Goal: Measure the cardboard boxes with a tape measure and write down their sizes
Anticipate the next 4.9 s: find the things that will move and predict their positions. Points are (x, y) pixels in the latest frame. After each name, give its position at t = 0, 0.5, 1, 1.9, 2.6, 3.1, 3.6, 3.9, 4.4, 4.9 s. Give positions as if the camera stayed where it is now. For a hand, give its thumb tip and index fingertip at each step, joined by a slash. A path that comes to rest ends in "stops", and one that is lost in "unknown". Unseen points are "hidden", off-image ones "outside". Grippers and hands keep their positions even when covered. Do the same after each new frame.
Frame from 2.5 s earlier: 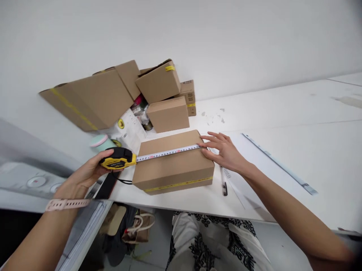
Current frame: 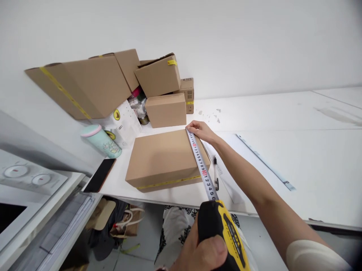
yellow and black tape measure: (222, 236) (212, 235) (114, 206) (122, 157) (196, 182) (208, 180) (215, 182) (215, 182) (203, 189) (169, 123)
brown cardboard box with yellow tape: (167, 160) (167, 160) (167, 160) (173, 140) stops
left hand: (217, 237)/(224, 205) (206, 245)/(214, 207) (114, 215)/(116, 188) (124, 166)/(122, 139) (194, 160)/(206, 172) (207, 159)/(218, 170) (213, 163)/(223, 170) (215, 165)/(224, 173) (215, 206)/(202, 171) (179, 139)/(168, 109)
right hand: (187, 128)/(188, 131) (190, 121)/(189, 125) (209, 149)/(205, 156) (196, 121)/(198, 115) (191, 122)/(180, 107) (188, 116)/(180, 115) (187, 116)/(181, 113) (187, 116)/(181, 113) (223, 114)/(211, 104) (215, 157)/(217, 159)

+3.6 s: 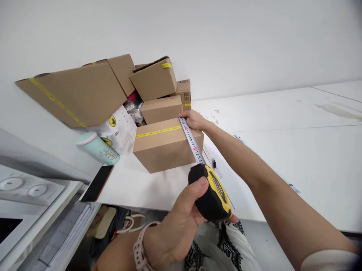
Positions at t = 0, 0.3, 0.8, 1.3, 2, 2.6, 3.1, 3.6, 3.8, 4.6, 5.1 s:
yellow and black tape measure: (210, 193) (210, 193) (200, 198) (162, 129) stops
black and clear pen: (214, 163) (214, 163) (214, 163) (217, 179) (230, 160) (238, 163) (241, 170) stops
left hand: (206, 173)/(219, 178) (208, 176)/(220, 182) (212, 218)/(199, 177) (173, 145)/(161, 114) (192, 154)/(189, 139) (227, 216)/(234, 196) (225, 206)/(227, 197) stops
right hand: (183, 119)/(177, 117) (184, 119)/(177, 116) (217, 118)/(205, 108) (213, 161)/(216, 164) (228, 158)/(222, 158) (235, 156)/(224, 157) (217, 169)/(220, 172) (217, 172)/(224, 176) stops

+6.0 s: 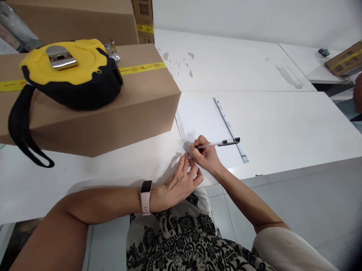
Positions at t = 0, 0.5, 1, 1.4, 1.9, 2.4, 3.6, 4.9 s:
yellow and black tape measure: (72, 73) (72, 73) (72, 73) (72, 73) (72, 73) (72, 73) (72, 73) outside
black and clear pen: (215, 145) (215, 145) (218, 143) (217, 144) (217, 144) (217, 143) (197, 146) (200, 147)
right hand: (189, 147)/(197, 150) (189, 148)/(197, 149) (191, 147)/(198, 149) (191, 147)/(198, 150) (192, 147)/(198, 149) (192, 147)/(199, 149) (206, 138)/(195, 130) (201, 133)/(195, 126)

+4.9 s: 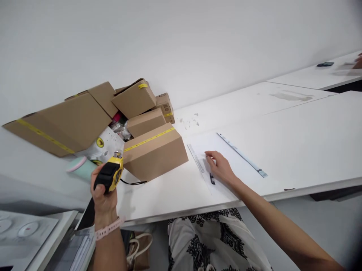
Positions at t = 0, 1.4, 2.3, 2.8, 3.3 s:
yellow and black tape measure: (110, 175) (133, 171) (117, 176) (105, 183) (102, 188)
brown cardboard box with yellow tape: (155, 153) (171, 175) (162, 174) stops
left hand: (106, 181)/(106, 166) (135, 176)/(124, 164) (114, 174)/(118, 163) (102, 175)/(106, 172) (94, 178)/(103, 176)
right hand: (208, 157)/(204, 154) (188, 144)/(185, 144) (203, 128)/(217, 141) (188, 145)/(196, 146) (184, 150)/(183, 146)

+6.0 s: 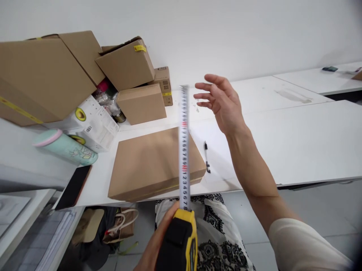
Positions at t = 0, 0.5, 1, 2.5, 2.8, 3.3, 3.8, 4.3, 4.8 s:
yellow and black tape measure: hidden hidden (85, 202) hidden (216, 223) (213, 218) (142, 129) (142, 122) (138, 115)
brown cardboard box with yellow tape: (155, 164) (155, 164) (161, 156) (150, 131) stops
black and clear pen: (206, 157) (206, 157) (206, 157) (206, 157) (206, 157) (206, 157) (207, 158) (216, 155) (222, 152)
right hand: (207, 84)/(201, 82) (206, 152)/(201, 153) (197, 141)/(198, 123) (169, 112)/(173, 117) (170, 109)/(172, 114) (208, 162)/(191, 160) (204, 147)/(206, 147) (215, 149)/(209, 147) (221, 140)/(210, 146)

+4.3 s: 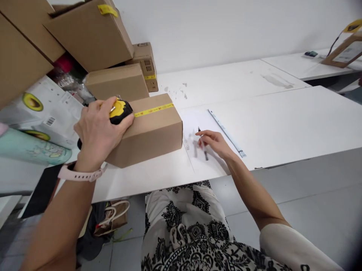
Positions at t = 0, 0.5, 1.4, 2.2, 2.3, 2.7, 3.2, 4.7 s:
yellow and black tape measure: (119, 111) (113, 103) stops
black and clear pen: (203, 145) (209, 141) stops
left hand: (132, 112)/(117, 98) (191, 163)/(191, 160) (191, 165)/(191, 156) stops
right hand: (203, 138)/(197, 136) (208, 129)/(197, 135) (190, 145)/(196, 148) stops

